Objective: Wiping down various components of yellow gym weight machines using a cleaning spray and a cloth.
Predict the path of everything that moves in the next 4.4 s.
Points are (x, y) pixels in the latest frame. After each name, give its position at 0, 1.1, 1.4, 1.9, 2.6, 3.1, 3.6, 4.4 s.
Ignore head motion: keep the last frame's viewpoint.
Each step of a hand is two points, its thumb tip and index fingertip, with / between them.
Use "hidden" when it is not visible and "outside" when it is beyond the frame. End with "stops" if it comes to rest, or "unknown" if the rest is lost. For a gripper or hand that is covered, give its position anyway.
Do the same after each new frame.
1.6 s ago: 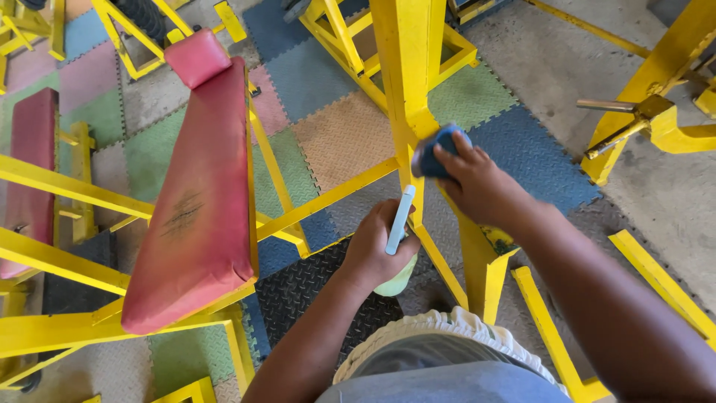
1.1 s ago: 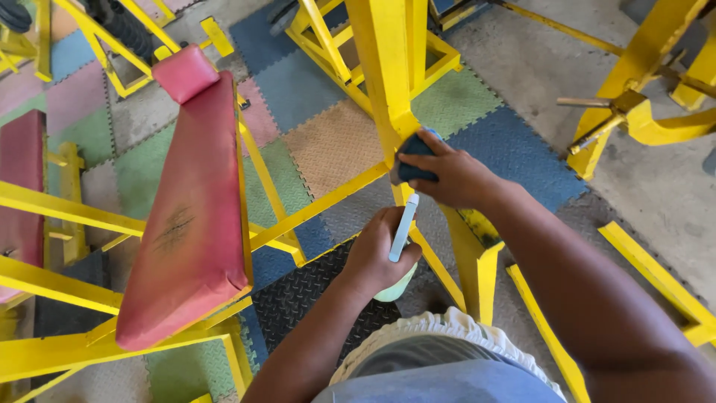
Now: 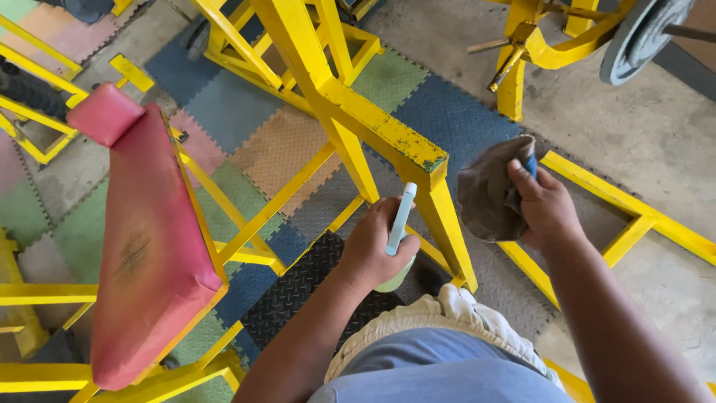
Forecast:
pale green spray bottle: (397, 244) (407, 244) (405, 247) (394, 250) (382, 248) (379, 247) (373, 251) (380, 242)
blue and grey cleaning cloth: (496, 190) (460, 233) (447, 187) (428, 231) (438, 212) (433, 212) (397, 166) (368, 108)
left hand: (412, 235)/(408, 207) (418, 242)/(416, 213) (415, 244)/(412, 216) (404, 244)/(396, 218) (390, 246)/(381, 223) (387, 246)/(381, 222) (383, 247)/(375, 219) (390, 239)/(373, 204)
right hand: (516, 164)/(504, 163) (450, 244)/(473, 221) (441, 220)/(468, 183) (439, 247)/(421, 228) (445, 237)/(435, 213) (444, 242)/(434, 221) (409, 200)/(393, 164) (383, 151)/(371, 126)

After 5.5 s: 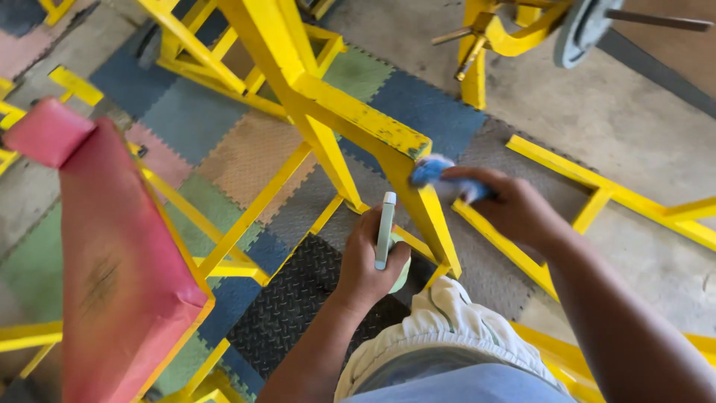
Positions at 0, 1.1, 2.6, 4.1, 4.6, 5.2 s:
pale green spray bottle: (388, 246) (378, 234) (432, 147) (421, 131) (432, 140) (449, 143)
blue and grey cleaning cloth: (447, 179) (496, 185) (381, 98) (354, 65) (352, 73) (338, 88)
left hand: (402, 242)/(393, 207) (394, 220)/(386, 185) (436, 139)/(408, 126) (422, 123)/(388, 127) (437, 130)/(400, 135) (448, 133)/(413, 134)
right hand: (469, 207)/(447, 184) (513, 174)/(502, 166) (401, 116)/(378, 82) (371, 96)/(356, 100) (371, 105)/(357, 109) (356, 118)/(344, 120)

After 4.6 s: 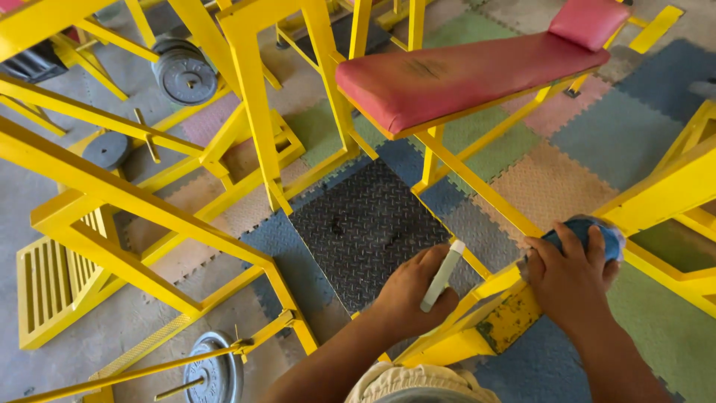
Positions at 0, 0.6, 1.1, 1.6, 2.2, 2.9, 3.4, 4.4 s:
pale green spray bottle: (439, 284) (423, 294) (432, 322) (505, 338) (493, 366) (467, 391) (456, 385) outside
blue and grey cleaning cloth: (580, 245) (556, 222) (551, 228) (544, 239) (545, 248) (455, 328) (490, 338) (457, 350)
left hand: (448, 293)/(453, 252) (436, 298)/(442, 257) (450, 320)/(464, 273) (514, 333)/(533, 278) (508, 370)/(494, 321) (481, 397)/(462, 348) (467, 380)/(449, 347) outside/(454, 374)
right hand: (531, 260)/(530, 244) (513, 236)/(514, 223) (508, 241)/(508, 226) (524, 255)/(517, 242) (521, 280)/(529, 254) (458, 345)/(444, 345) (495, 359)/(495, 328) (457, 370)/(446, 365)

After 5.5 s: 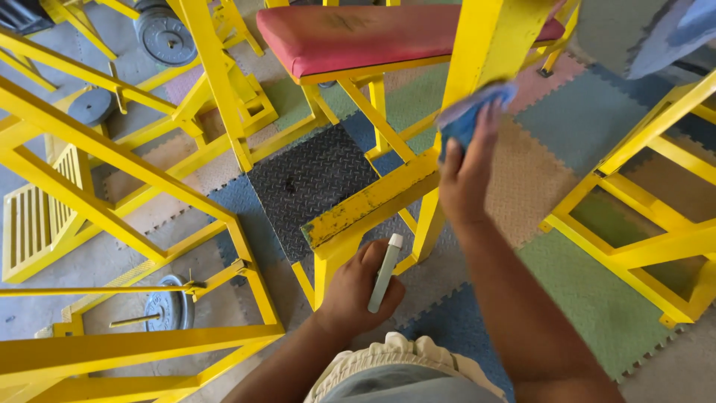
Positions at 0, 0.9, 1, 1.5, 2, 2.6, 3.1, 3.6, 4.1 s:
pale green spray bottle: (383, 280) (385, 280) (383, 282) (385, 286) (382, 286) (383, 307) (340, 315) (302, 317) (292, 302)
blue and grey cleaning cloth: (472, 118) (471, 145) (467, 174) (421, 228) (452, 188) (418, 214) (394, 238) (386, 244) (359, 248)
left hand: (394, 281)/(394, 247) (397, 284)/(396, 247) (395, 285)/(395, 248) (394, 289)/(394, 254) (391, 288)/(386, 257) (393, 306)/(381, 283) (350, 308)/(334, 286) (311, 316)/(300, 295) (297, 302)/(288, 283)
right hand: (456, 141)/(492, 108) (456, 163)/(487, 136) (456, 180)/(483, 158) (429, 220)/(421, 216) (448, 190)/(455, 169) (418, 247)/(407, 223) (397, 260)/(375, 252) (374, 267)/(358, 252) (355, 271)/(348, 257)

